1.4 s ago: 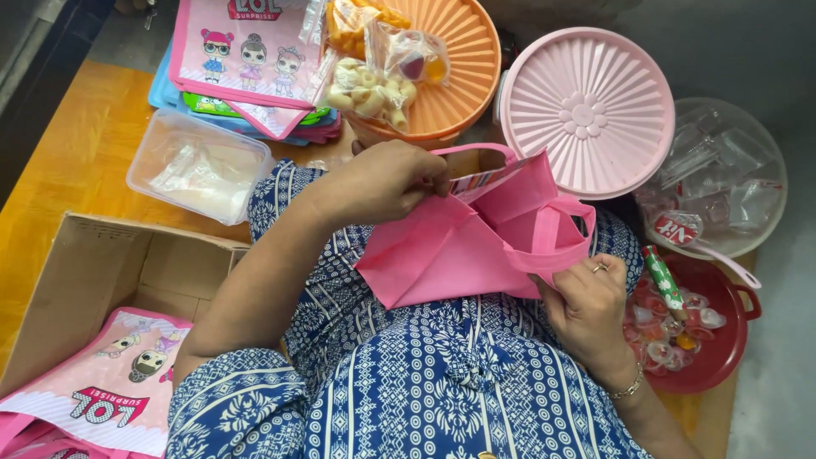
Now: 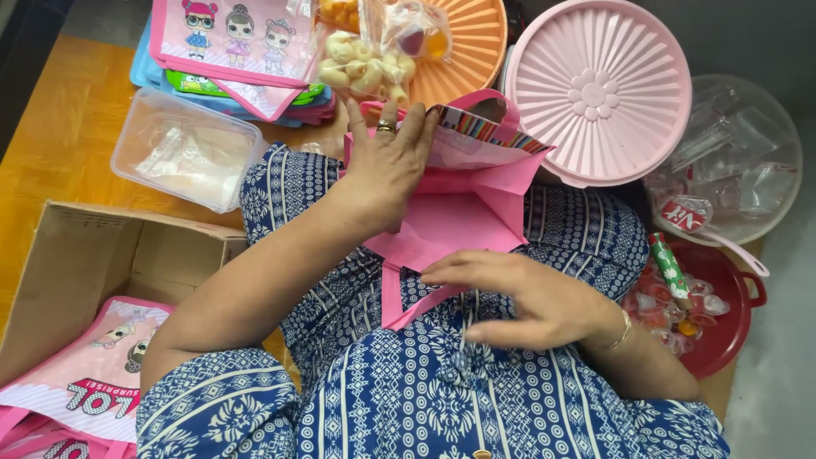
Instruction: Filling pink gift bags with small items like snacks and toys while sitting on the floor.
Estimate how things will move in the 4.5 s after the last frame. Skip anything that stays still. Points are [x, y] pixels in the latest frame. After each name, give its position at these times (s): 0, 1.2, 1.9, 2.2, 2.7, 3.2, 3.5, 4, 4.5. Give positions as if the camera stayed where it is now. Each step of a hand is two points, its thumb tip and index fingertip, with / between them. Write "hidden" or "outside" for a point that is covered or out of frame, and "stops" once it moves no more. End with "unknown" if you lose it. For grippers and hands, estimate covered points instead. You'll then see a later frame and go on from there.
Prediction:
pink fabric gift bag: [462, 198] [449, 209] [443, 209] [445, 204] [455, 193] [443, 198] [455, 196] [454, 190] [448, 190]
clear packet of jelly cups: [418, 34] [418, 34] [431, 14] [553, 38] [438, 214] [440, 214] [450, 217] [444, 209] [437, 202]
left hand: [373, 224]/[429, 112] [389, 197]/[418, 136] [393, 229]/[398, 130] [391, 219]/[398, 126] [391, 244]/[397, 125] [376, 221]/[398, 125] [392, 246]/[400, 125] [399, 247]/[398, 123] [408, 259]/[391, 128]
right hand: [463, 333]/[425, 282] [466, 65]/[473, 36] [454, 22]/[460, 14] [566, 82]/[506, 38] [439, 230]/[424, 199] [466, 194]/[460, 198] [475, 244]/[473, 226] [416, 256]/[410, 202] [413, 271]/[431, 266]

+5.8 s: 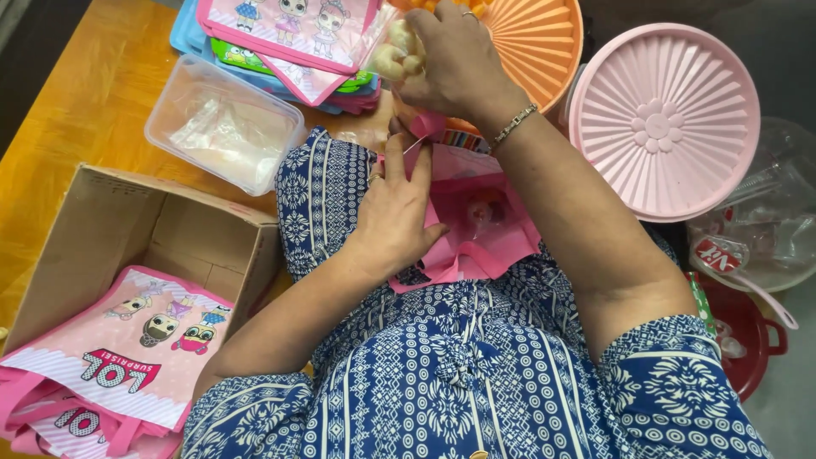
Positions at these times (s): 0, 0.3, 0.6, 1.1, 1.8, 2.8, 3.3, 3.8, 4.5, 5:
pink fabric gift bag: [469, 217] [485, 210] [466, 205] [497, 204] [481, 206] [486, 207] [488, 192] [495, 195] stops
packet of pale puffed snacks: [398, 54] [520, 63] [536, 196] [457, 183] stops
packet of orange snack sticks: [414, 6] [414, 6] [414, 6] [414, 6] [414, 6] [468, 158] [492, 227] [446, 192] [430, 220] [441, 225]
left hand: [439, 224]/[422, 139] [433, 229]/[423, 141] [440, 214]/[423, 138] [403, 211]/[430, 142] [397, 207]/[427, 140] [432, 214]/[411, 136] [437, 211]/[415, 135] [411, 218]/[426, 131] [408, 217]/[423, 141] [404, 216]/[429, 153]
right hand: [404, 76]/[414, 22] [550, 59]/[529, 42] [515, 227]/[546, 143] [448, 201]/[473, 162] [446, 202]/[486, 175] unknown

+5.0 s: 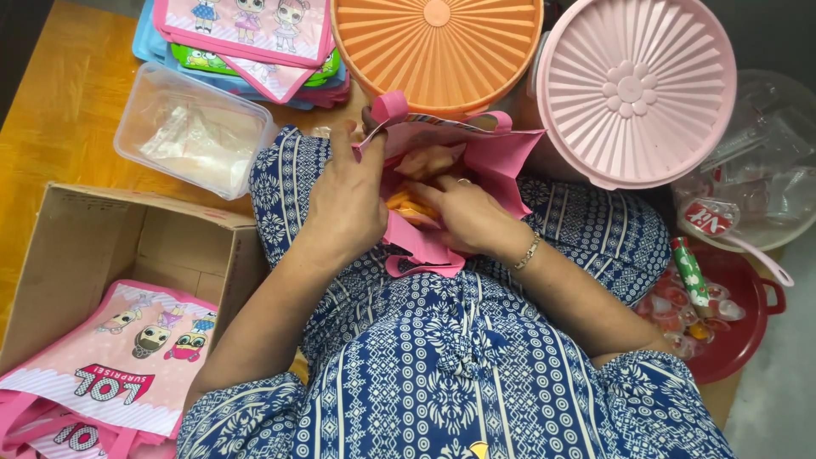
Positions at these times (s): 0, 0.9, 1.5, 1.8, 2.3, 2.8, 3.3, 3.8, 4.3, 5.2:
pink fabric gift bag: [453, 176] [442, 185] [439, 180] [443, 183] [435, 187] [438, 183] [446, 180] [440, 180] [448, 176] [454, 176]
sealed water cup with red label: [709, 215] [709, 215] [709, 215] [709, 211] outside [516, 208] [387, 172] hidden hidden [455, 185]
left hand: [365, 202]/[382, 134] [376, 193]/[376, 124] [373, 195]/[372, 119] [371, 197]/[372, 122] [372, 198]/[365, 127] [346, 200]/[367, 131] [343, 204]/[364, 126] [349, 201]/[362, 119] [348, 196]/[354, 120] [438, 133]/[454, 129]
right hand: [442, 233]/[412, 187] [786, 174]/[797, 154] [690, 212]/[710, 194] [709, 187]/[724, 205] outside [507, 231]/[519, 156] [363, 188]/[379, 153] [366, 164]/[367, 139] [366, 169]/[368, 145] [461, 237]/[456, 215]

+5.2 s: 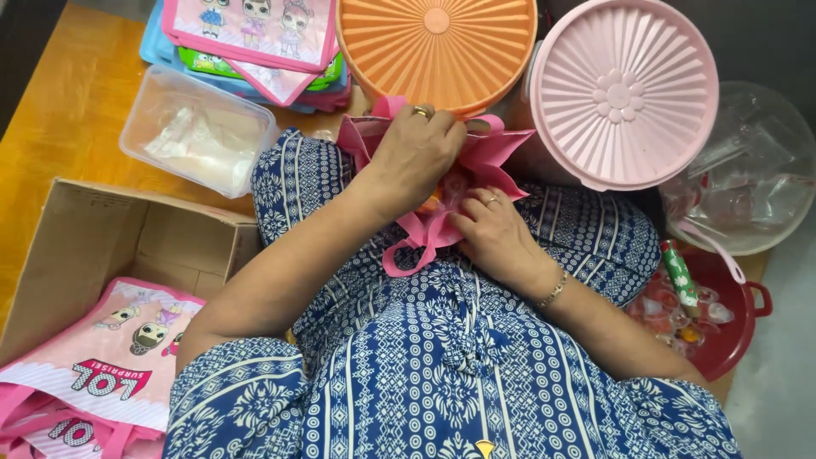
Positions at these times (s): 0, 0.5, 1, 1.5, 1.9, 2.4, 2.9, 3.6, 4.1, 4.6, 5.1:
pink fabric gift bag: [453, 179] [450, 188] [449, 190] [443, 196] [452, 198] [467, 212] [473, 217] [470, 214] [485, 146] outside outside
left hand: [438, 138]/[453, 134] [437, 154]/[437, 152] [445, 150]/[436, 150] [431, 165]/[425, 169] [448, 190]/[441, 192] [463, 210]/[458, 217] [469, 226]/[461, 219] [449, 218]/[447, 217] [465, 65]/[443, 65] outside [357, 69]/[334, 32]
right hand: [459, 237]/[454, 215] [448, 266]/[439, 212] [476, 256]/[483, 246] [443, 220]/[449, 225] [460, 220]/[454, 215] [476, 218]/[472, 217] [484, 209]/[489, 209] [476, 214]/[483, 218] [521, 77]/[527, 66] outside outside

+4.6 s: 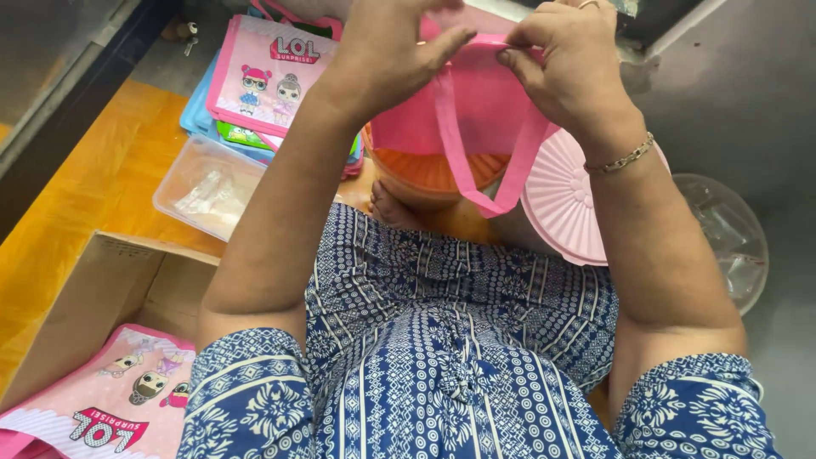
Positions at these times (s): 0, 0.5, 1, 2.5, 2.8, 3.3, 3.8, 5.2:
pink fabric gift bag: [465, 102] [474, 99] [478, 108] [474, 112] [475, 107] [486, 105] [477, 96] [468, 97]
feather duster with green handle: [654, 337] [654, 337] [654, 337] hidden hidden hidden hidden [663, 299]
left hand: [459, 34]/[442, 30] [395, 157]/[379, 128] [399, 150]/[393, 146] [407, 102]/[390, 98] [423, 113]/[380, 26] [443, 77]/[440, 29] [474, 4]/[482, 12] [400, 118]/[397, 99]
right hand: [505, 58]/[511, 53] [620, 91]/[628, 48] [526, 154]/[535, 130] [559, 88]/[571, 67] [546, 99]/outside [550, 44]/[557, 17] outside [640, 299]/[666, 305]

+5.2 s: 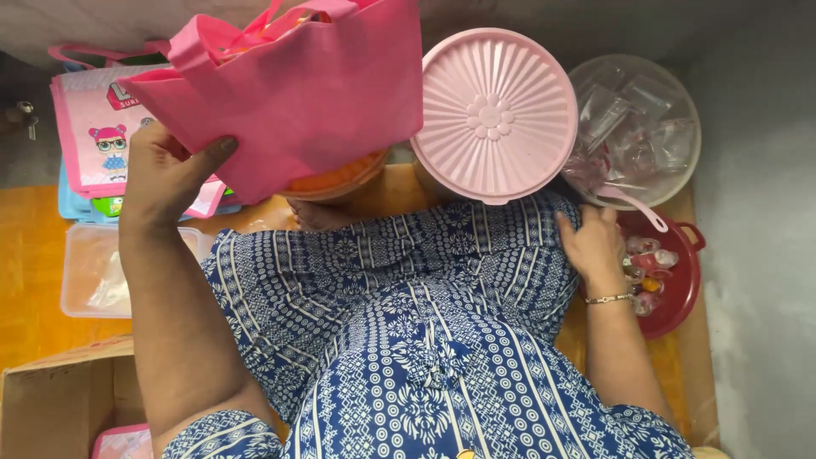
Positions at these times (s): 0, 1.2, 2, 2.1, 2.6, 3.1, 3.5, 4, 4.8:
pink fabric gift bag: [293, 96] [231, 90] [225, 83] [230, 100] [216, 83] [223, 84] [226, 83] [233, 101] [217, 95]
feather duster with green handle: [580, 210] [288, 105] [297, 111] [301, 113] [330, 112] [357, 120] [350, 111] [292, 91] [372, 106]
left hand: [227, 149]/[217, 129] [178, 108]/[230, 114] [287, 118]/[253, 92] [253, 119]/[250, 93] [220, 117]/[233, 97] [236, 122]/[231, 103] [207, 115]/[215, 88] [180, 99]/[189, 76] [105, 33]/[49, 75]
right hand: [563, 216]/[590, 211] [411, 223]/[389, 187] [384, 231]/[361, 190] [386, 225]/[368, 189] [387, 212]/[372, 177] [408, 206]/[391, 168] [415, 204]/[398, 174] [389, 193]/[370, 163] [431, 206]/[421, 177]

